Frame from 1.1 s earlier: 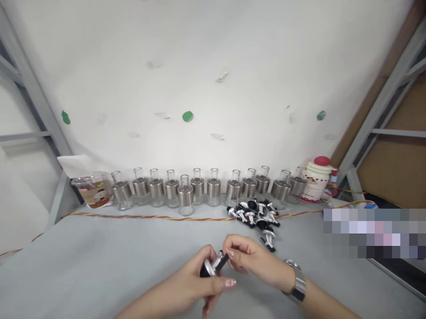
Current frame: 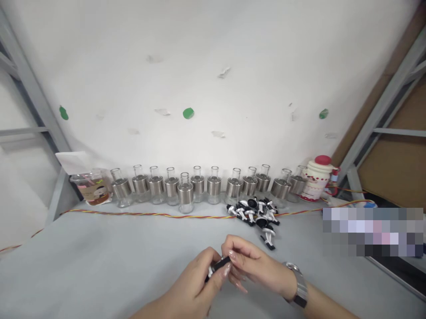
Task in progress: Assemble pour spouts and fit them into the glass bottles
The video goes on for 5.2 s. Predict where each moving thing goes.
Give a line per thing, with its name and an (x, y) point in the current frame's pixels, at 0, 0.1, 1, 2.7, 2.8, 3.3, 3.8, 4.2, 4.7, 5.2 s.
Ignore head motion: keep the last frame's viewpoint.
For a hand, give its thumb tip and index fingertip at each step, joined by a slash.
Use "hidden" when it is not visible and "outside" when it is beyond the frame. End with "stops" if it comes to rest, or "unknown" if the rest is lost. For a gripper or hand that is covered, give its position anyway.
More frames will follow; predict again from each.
silver and black pour spout: (213, 269) (212, 271) (220, 258) (190, 225) (190, 223) (187, 212) (222, 209) (222, 220) (217, 227) (217, 226)
small black spout lever: (222, 263) (222, 264) (224, 255) (193, 223) (192, 219) (184, 204) (222, 197) (225, 210) (216, 214) (215, 214)
glass bottle with steel sleeve: (281, 189) (281, 189) (281, 189) hidden (282, 184) (226, 243) (220, 256) (223, 258) (223, 262) (216, 259)
left hand: (228, 268)/(226, 277) (228, 269)/(227, 278) (222, 256)/(223, 275) (192, 229)/(196, 224) (193, 226)/(194, 223) (184, 209)/(191, 207) (220, 211)/(225, 204) (217, 226)/(225, 220) (218, 241)/(216, 223) (213, 233)/(215, 222)
right hand: (232, 253)/(232, 263) (232, 253)/(232, 262) (227, 246)/(223, 245) unknown

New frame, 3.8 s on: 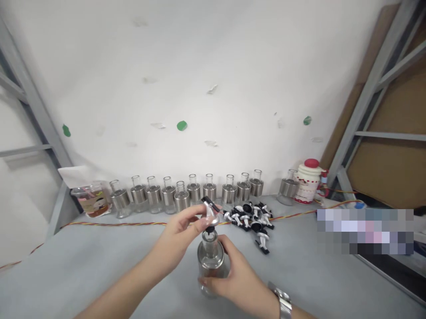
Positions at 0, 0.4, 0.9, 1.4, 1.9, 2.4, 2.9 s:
silver and black pour spout: (211, 216) (212, 226) (208, 233) (208, 233) (195, 227) (201, 232) (287, 168)
small black spout lever: (211, 205) (215, 217) (207, 221) (207, 221) (195, 217) (202, 223) (291, 159)
glass bottle with steel sleeve: (211, 261) (215, 263) (215, 267) (209, 264) (203, 262) (208, 262) (279, 183)
left hand: (208, 219)/(214, 211) (207, 233)/(215, 227) (209, 247)/(207, 230) (205, 240)/(207, 229) (196, 244)/(203, 231) (204, 244)/(214, 231) (202, 258)/(214, 237)

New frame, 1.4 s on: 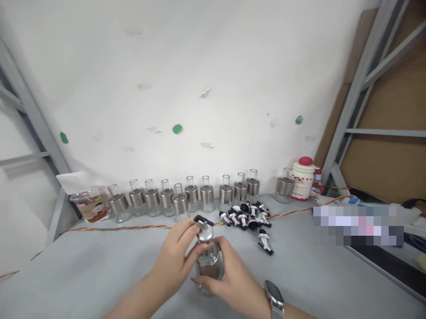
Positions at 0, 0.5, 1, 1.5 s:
silver and black pour spout: (205, 232) (192, 227) (198, 231) (281, 167)
small black spout lever: (204, 221) (192, 218) (199, 223) (284, 158)
glass bottle with steel sleeve: (204, 263) (199, 260) (204, 261) (274, 182)
left hand: (202, 239)/(203, 229) (194, 244)/(199, 231) (202, 243)/(210, 230) (200, 257)/(211, 236)

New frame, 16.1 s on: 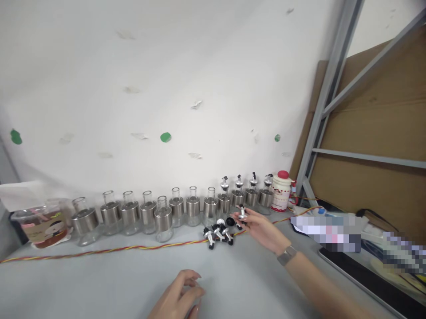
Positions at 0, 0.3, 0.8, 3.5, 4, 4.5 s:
silver and black pour spout: (242, 216) (223, 183) (211, 184) (212, 189) stops
left hand: (190, 301)/(202, 295) (186, 304)/(204, 294) (188, 310)/(205, 300) unknown
right hand: (242, 219)/(239, 210) (218, 188)/(222, 183) (207, 188)/(211, 181) (232, 228)/(229, 223) (234, 231)/(231, 222) (228, 217)/(225, 215)

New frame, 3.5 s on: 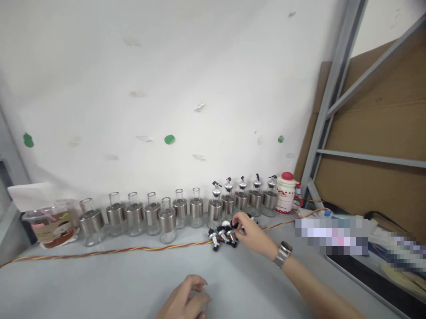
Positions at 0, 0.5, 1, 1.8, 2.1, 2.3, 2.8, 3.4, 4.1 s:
silver and black pour spout: (234, 226) (233, 227) (229, 221) (167, 194) (164, 197) (166, 195) (166, 195) (166, 198) (171, 193)
right hand: (236, 230)/(233, 225) (238, 233)/(234, 224) (232, 219)/(228, 217) (164, 189)/(165, 191) (163, 192)/(160, 194) (168, 194)/(161, 194) (162, 209)/(160, 194) (162, 208)/(159, 199) (168, 200)/(164, 193)

